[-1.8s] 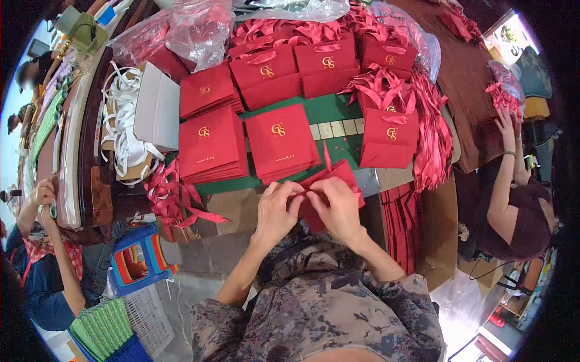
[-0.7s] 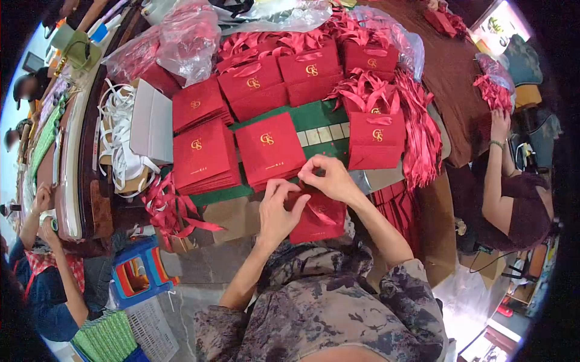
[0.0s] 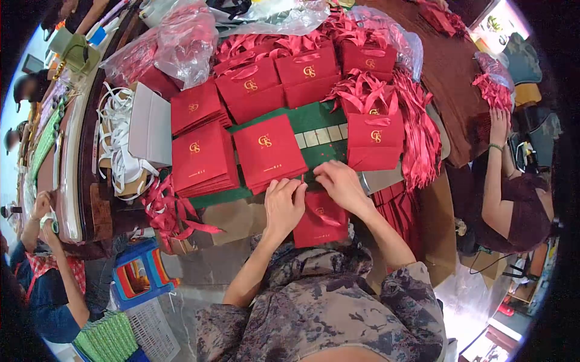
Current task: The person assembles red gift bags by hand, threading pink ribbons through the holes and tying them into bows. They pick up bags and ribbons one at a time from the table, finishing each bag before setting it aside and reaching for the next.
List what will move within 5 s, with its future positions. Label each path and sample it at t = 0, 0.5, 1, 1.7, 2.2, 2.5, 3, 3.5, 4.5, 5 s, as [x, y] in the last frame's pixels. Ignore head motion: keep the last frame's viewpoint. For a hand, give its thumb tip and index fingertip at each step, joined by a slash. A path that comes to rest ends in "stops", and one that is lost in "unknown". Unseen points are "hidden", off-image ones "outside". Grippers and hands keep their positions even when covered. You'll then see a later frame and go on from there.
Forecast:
red gift bag with gold logo: [320, 220] [318, 219] [314, 209] [307, 218] [299, 221] [305, 210] [310, 211] [307, 207] [309, 207] [312, 210]
pink ribbon: [322, 214] [319, 200] [313, 179] [316, 159] [298, 171] [282, 168] [300, 167] [299, 169] [300, 164] [303, 163]
pink ribbon: hidden hidden hidden hidden hidden hidden hidden [410, 171] [329, 176] [334, 159]
left hand: [303, 185]/[299, 186] [309, 185]/[305, 183] [310, 191]/[303, 173] [304, 218]/[287, 190] [310, 234]/[299, 214] [304, 229]/[301, 212] [306, 227]/[303, 213] [305, 224]/[300, 212] [307, 207]/[304, 193] [308, 199]/[301, 182]
right hand: [319, 180]/[320, 174] [315, 178]/[312, 177] [319, 165]/[317, 166] [330, 138]/[335, 127] [308, 195]/[309, 189] [317, 184]/[310, 182] [405, 184]/[409, 183] [408, 185]/[411, 185] [343, 191]/[345, 191] [322, 191]/[321, 186]

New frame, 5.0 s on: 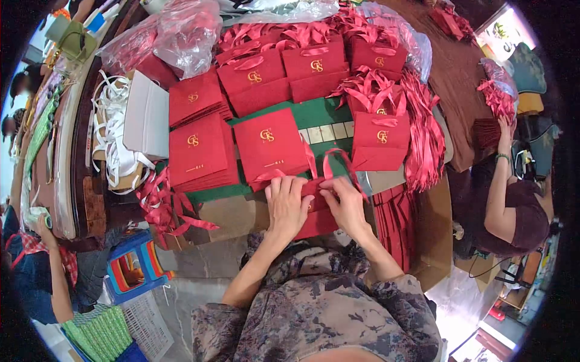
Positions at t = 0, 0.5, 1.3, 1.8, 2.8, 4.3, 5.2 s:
red gift bag with gold logo: [314, 210] [307, 210] [314, 215] [324, 211] [326, 212] [315, 199] [312, 201]
pink ribbon: [306, 161] [310, 163] [309, 168] [318, 172] [318, 172] [315, 159] [312, 157]
pink ribbon: [339, 158] [341, 160] [343, 162] [342, 164] [332, 198] [341, 188] [330, 185]
left hand: [310, 198]/[304, 180] [300, 196]/[298, 187] [307, 199]/[310, 190] [315, 201]/[318, 196] [322, 198]/[315, 196] [331, 203]/[333, 173] [290, 188]/[285, 171]
right hand: [324, 191]/[324, 185] [320, 194]/[321, 187] [316, 196]/[322, 191] [333, 189]/[337, 186] [341, 167]/[340, 163] [349, 192]/[349, 185] [335, 195]/[329, 186]

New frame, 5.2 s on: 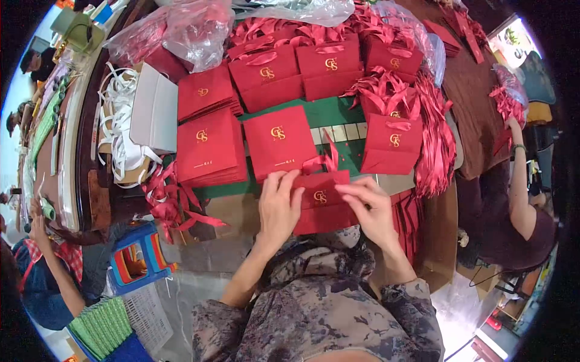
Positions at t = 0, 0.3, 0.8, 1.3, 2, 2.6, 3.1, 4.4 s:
red gift bag with gold logo: [322, 203] [320, 203] [321, 206] [327, 206] [332, 201] [336, 215] stops
pink ribbon: [324, 157] [324, 159] [327, 161] [331, 163] [332, 160] [335, 225] [333, 221] [337, 226]
pink ribbon: [341, 188] [325, 195] [319, 193] [311, 194] [311, 192] [325, 180] [317, 182] [338, 173]
left hand: [300, 188]/[296, 171] [298, 190]/[295, 177] [299, 190]/[299, 184] [305, 192]/[305, 188] [307, 191]/[308, 188] [319, 207]/[321, 203] [322, 193]/[313, 190] [331, 190]/[329, 186]
right hand: [346, 198]/[340, 189] [328, 196]/[328, 189] [327, 196]/[327, 191] [319, 200]/[322, 195] [320, 198]/[323, 191] [324, 197]/[328, 194] [323, 175]/[323, 173] [340, 188]/[336, 184]

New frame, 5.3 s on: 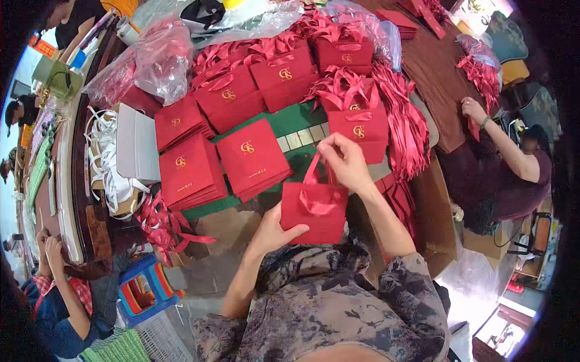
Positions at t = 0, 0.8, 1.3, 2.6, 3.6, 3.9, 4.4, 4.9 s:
red gift bag with gold logo: [314, 213] [315, 226] [345, 209] [366, 146] [361, 152] stops
red gift bag with gold logo: [251, 155] [251, 155] [251, 155] [251, 155] [251, 155] [251, 155] [258, 161] [287, 202]
pink ribbon: [316, 205] [317, 203] [347, 162] [365, 126] [363, 132] stops
pink ribbon: [318, 160] [315, 175] [337, 148] [353, 115] stops
pink ribbon: hidden hidden hidden [403, 164] [369, 177] [355, 188] [346, 199] [329, 217]
left hand: [308, 227]/[298, 196] [307, 243]/[302, 216] [336, 223]/[331, 196] [350, 177]/[344, 153] [330, 210]/[331, 201] [260, 204]/[242, 189] [271, 212]/[239, 194] [277, 226]/[265, 209]
right hand: [322, 145]/[322, 149] [322, 177]/[316, 190] [340, 142]/[338, 156] [398, 177]/[405, 172] [330, 206]/[333, 197] [308, 176]/[308, 170] [292, 174]/[299, 169] [322, 215]/[328, 210]

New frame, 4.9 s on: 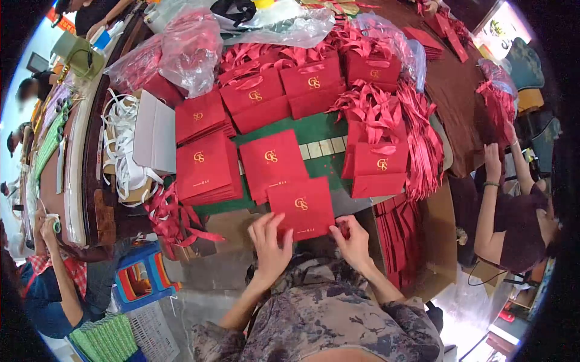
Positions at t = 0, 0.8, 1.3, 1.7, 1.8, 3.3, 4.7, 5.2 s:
red gift bag with gold logo: [302, 209] [314, 219] [319, 220] [319, 219] [319, 220] [317, 226] [304, 216] [304, 216]
pink ribbon: [341, 229] [324, 204] [321, 204] [319, 204] [317, 205] [312, 194] [308, 186] [308, 186]
left hand: [290, 232]/[281, 215] [312, 213]/[306, 197] [314, 214]/[315, 203] [313, 214]/[313, 204] [312, 214]/[311, 205] [314, 207]/[307, 204] [342, 229]/[344, 219] [337, 232]/[337, 222]
right hand: [334, 226]/[340, 222] [327, 208]/[330, 204] [326, 210]/[329, 204] [323, 207]/[328, 203] [321, 210]/[326, 204] [331, 195]/[338, 189] [351, 226]/[353, 219] [343, 228]/[343, 219]

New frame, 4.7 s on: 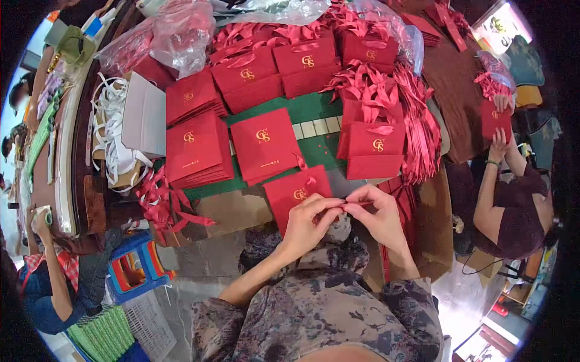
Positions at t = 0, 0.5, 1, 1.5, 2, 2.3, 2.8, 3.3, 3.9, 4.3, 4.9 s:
red gift bag with gold logo: [297, 197] [297, 197] [300, 202] [313, 204] [318, 204] [321, 201] [314, 212] [324, 212] [316, 222] [320, 215] [324, 207]
pink ribbon: [302, 166] [302, 166] [304, 165] [319, 173] [320, 171] [320, 171] [318, 193] [315, 216] [311, 223] [313, 220] [325, 207]
pink ribbon: [344, 208] [338, 208] [298, 194] [298, 195] [302, 196] [303, 197] [308, 199] [314, 188] [319, 188] [323, 188] [342, 173]
left hand: [337, 210]/[339, 200] [332, 213]/[331, 203] [281, 193]/[277, 179] [292, 196]/[293, 191] [296, 196]/[297, 193] [297, 199]/[299, 194] [304, 208]/[306, 205] [306, 208]/[307, 205] [317, 193]/[309, 188] [321, 193]/[317, 191] [316, 222]/[309, 187]
right hand: [347, 207]/[348, 200] [338, 209]/[338, 200] [306, 196]/[304, 190] [306, 199]/[308, 194] [306, 201]/[310, 195] [306, 200]/[310, 197] [312, 201]/[317, 197] [314, 177]/[316, 177] [327, 189]/[330, 182] [329, 186]/[330, 178] [354, 163]/[349, 163]

